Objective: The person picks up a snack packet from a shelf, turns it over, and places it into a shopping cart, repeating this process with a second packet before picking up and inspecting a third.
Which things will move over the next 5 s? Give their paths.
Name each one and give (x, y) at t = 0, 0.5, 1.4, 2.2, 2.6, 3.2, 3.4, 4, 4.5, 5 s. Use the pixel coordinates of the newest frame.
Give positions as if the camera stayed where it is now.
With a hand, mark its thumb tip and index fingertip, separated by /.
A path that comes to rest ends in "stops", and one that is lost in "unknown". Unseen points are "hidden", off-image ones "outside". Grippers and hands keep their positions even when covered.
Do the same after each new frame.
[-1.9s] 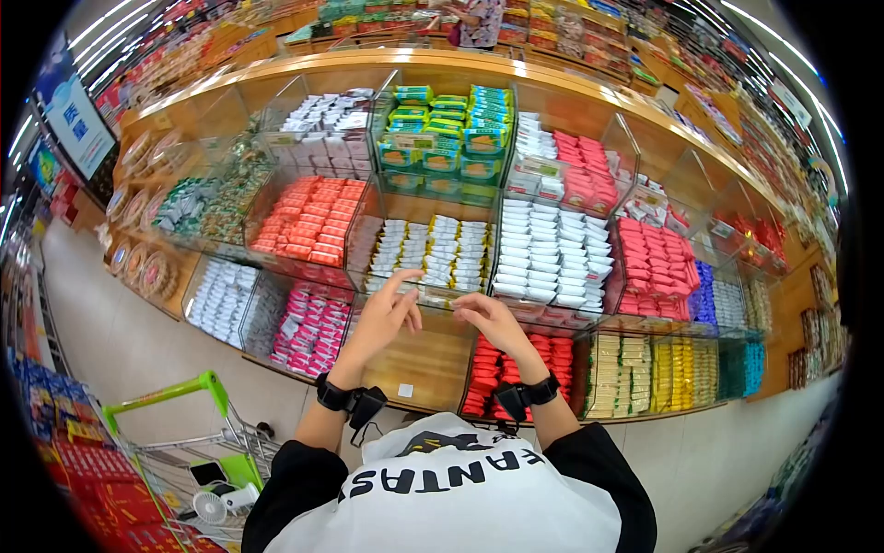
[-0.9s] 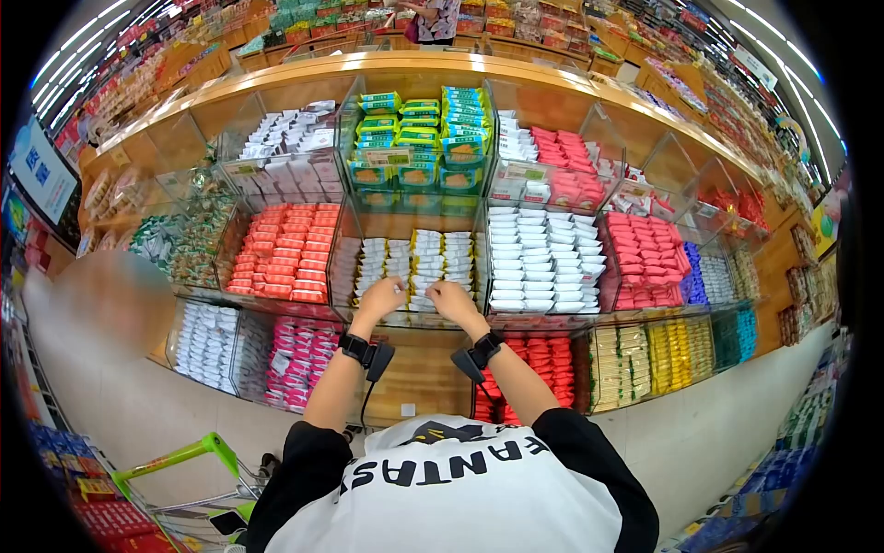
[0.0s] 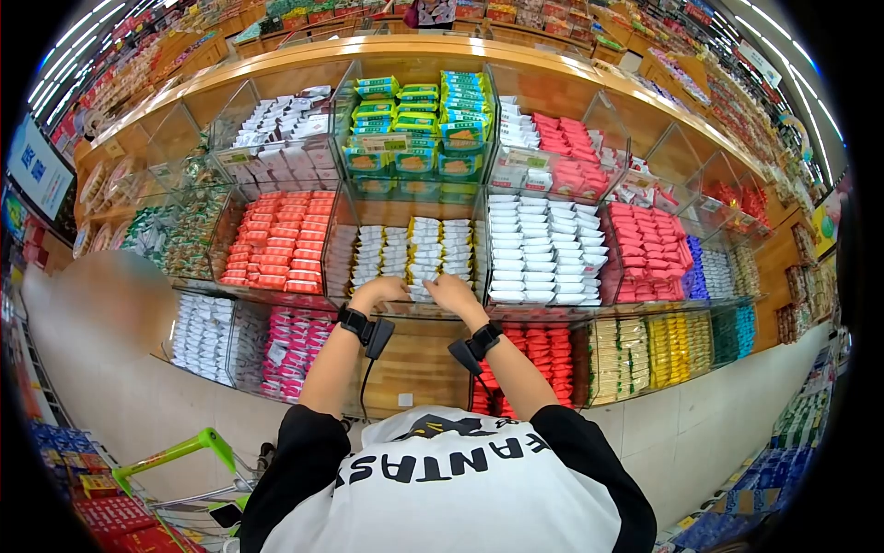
small bunch of white and yellow snack packets: (418, 290) (419, 290) (421, 287) (420, 286) (419, 285) (422, 279) (423, 279) (429, 269) (411, 311) (401, 370)
left hand: (409, 297)/(408, 294) (408, 306)/(406, 291) (406, 298)/(409, 289) (408, 285)/(407, 287) (409, 284)/(407, 285) (409, 270)/(407, 272) (411, 270)/(409, 270) (421, 263)/(414, 243) (406, 322)/(394, 290) (396, 376)/(386, 354)
right hand: (425, 279)/(439, 293) (425, 279)/(436, 291) (426, 280)/(433, 286) (427, 281)/(431, 287) (424, 286)/(426, 280) (419, 293)/(424, 270) (423, 290)/(426, 267) (426, 276)/(429, 254) (417, 320)/(411, 290) (413, 376)/(400, 343)

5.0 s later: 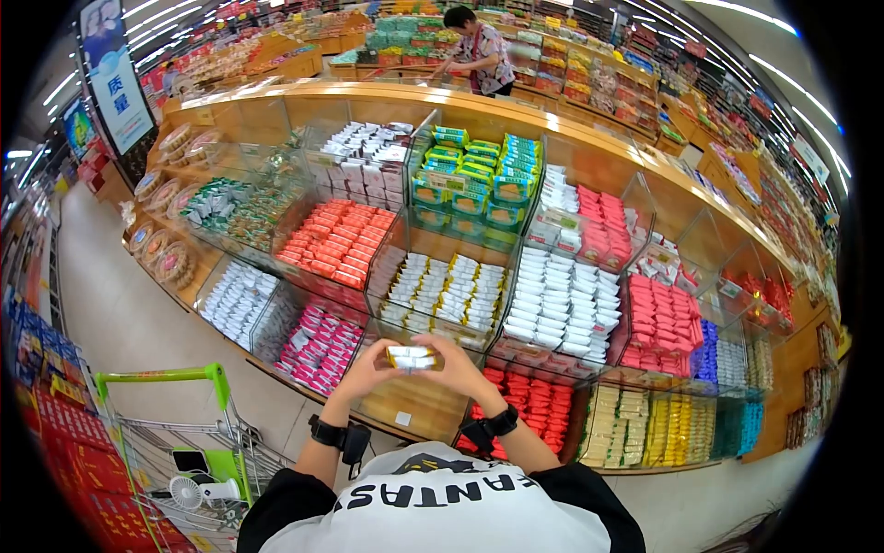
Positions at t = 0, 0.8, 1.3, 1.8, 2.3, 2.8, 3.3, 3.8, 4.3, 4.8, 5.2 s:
small bunch of white and yellow snack packets: (410, 358) (359, 437) (320, 453) (243, 488) (204, 532) outside outside outside outside outside hidden
left hand: (404, 368)/(401, 347) (356, 447)/(344, 429) (319, 462)/(307, 443) (246, 497)/(236, 478) (212, 540)/(202, 528) outside outside outside outside outside outside
right hand: (419, 369)/(416, 338) (370, 446)/(359, 419) (330, 466)/(323, 435) (255, 498)/(245, 473) (215, 537)/(200, 516) outside outside outside outside outside outside

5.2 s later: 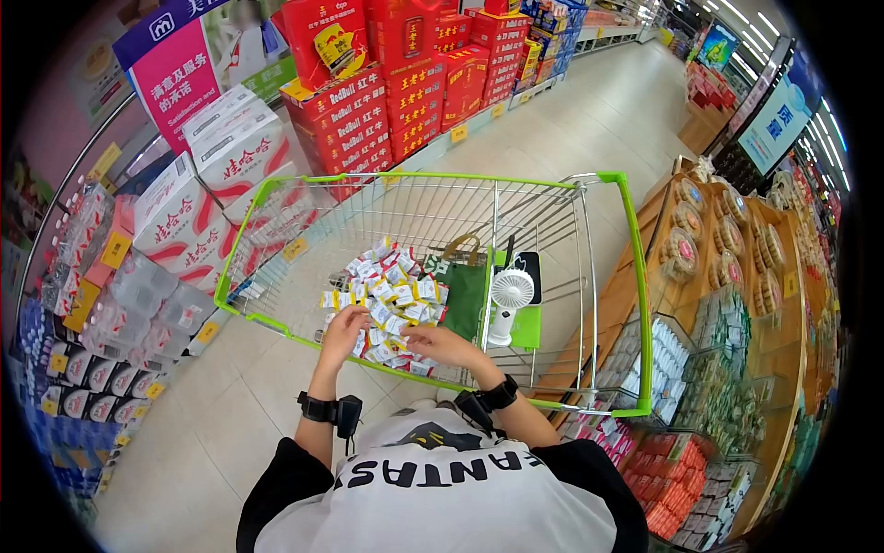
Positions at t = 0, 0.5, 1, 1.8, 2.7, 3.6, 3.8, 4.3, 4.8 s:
left hand: (362, 313)/(368, 308) (432, 320)/(440, 316) (497, 371)/(507, 369) (540, 446)/(547, 448) outside outside outside outside outside
right hand: (410, 343)/(402, 330) (443, 342)/(437, 334) (494, 379)/(491, 373) (533, 455)/(526, 444) outside outside outside outside outside

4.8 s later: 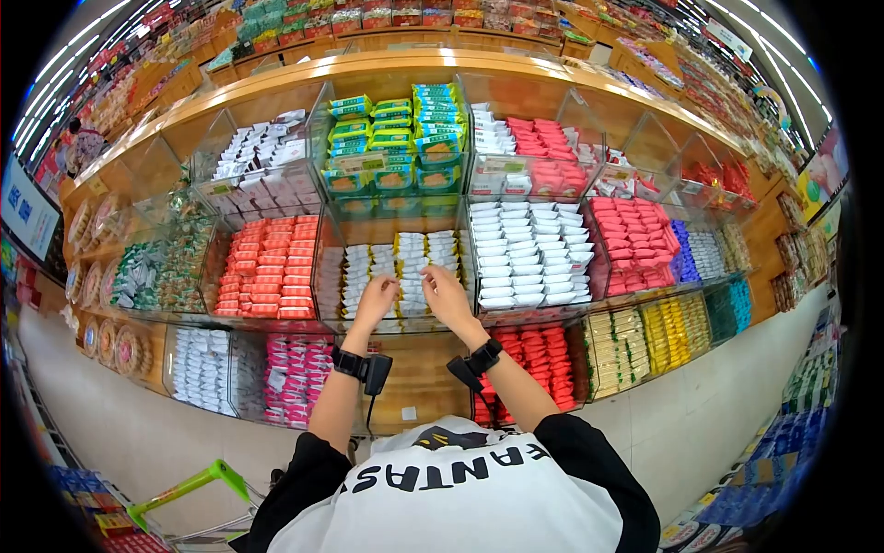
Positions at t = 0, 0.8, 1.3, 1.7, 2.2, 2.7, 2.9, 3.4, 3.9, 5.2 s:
left hand: (394, 280)/(397, 282) (398, 297)/(397, 291) (400, 295)/(404, 289) (399, 295)/(398, 295) (403, 295)/(401, 290) (405, 289)/(403, 287) (404, 288)/(404, 285) (415, 285)/(416, 279) (406, 273)/(399, 257) (409, 292)/(404, 261)
right hand: (426, 280)/(424, 273) (423, 290)/(426, 290) stops

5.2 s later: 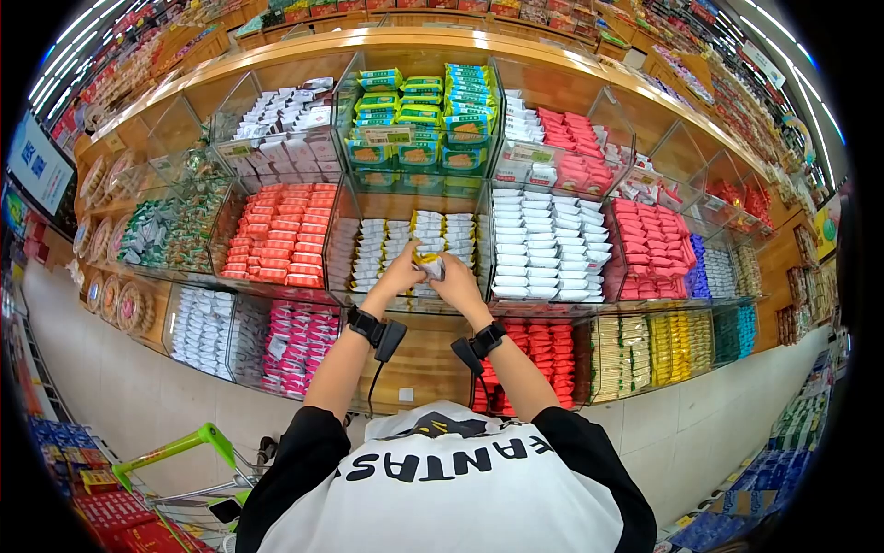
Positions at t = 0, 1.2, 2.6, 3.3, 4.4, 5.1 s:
small bunch of white and yellow snack packets: (430, 265) (391, 285) (353, 522) outside outside outside
left hand: (422, 271)/(420, 239) (379, 302)/(372, 277) (363, 536)/(337, 521) outside outside outside
right hand: (433, 276)/(440, 253) (428, 271)/(439, 237) (366, 526)/(345, 507) outside outside outside

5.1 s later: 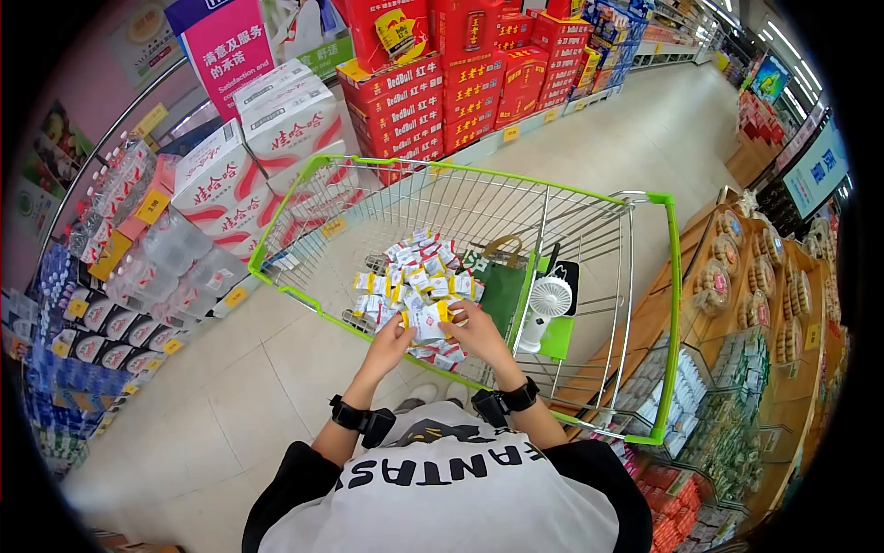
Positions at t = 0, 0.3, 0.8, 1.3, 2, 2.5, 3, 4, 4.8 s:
small bunch of white and yellow snack packets: (430, 321) (419, 330) (412, 274) (412, 294) hidden hidden hidden hidden hidden
left hand: (413, 326)/(414, 321) (404, 332)/(403, 330) (394, 280)/(396, 277) (371, 300)/(379, 300) (386, 314)/(386, 328) (416, 314)/(410, 328) (441, 339)/(433, 350) (511, 449)/(499, 453) outside
right hand: (439, 322)/(450, 307) (430, 327)/(442, 319) (427, 277)/(439, 264) (440, 301)/(444, 293) (429, 317)/(429, 311) (444, 333)/(443, 323) (453, 362)/(455, 350) (521, 479)/(524, 466) outside

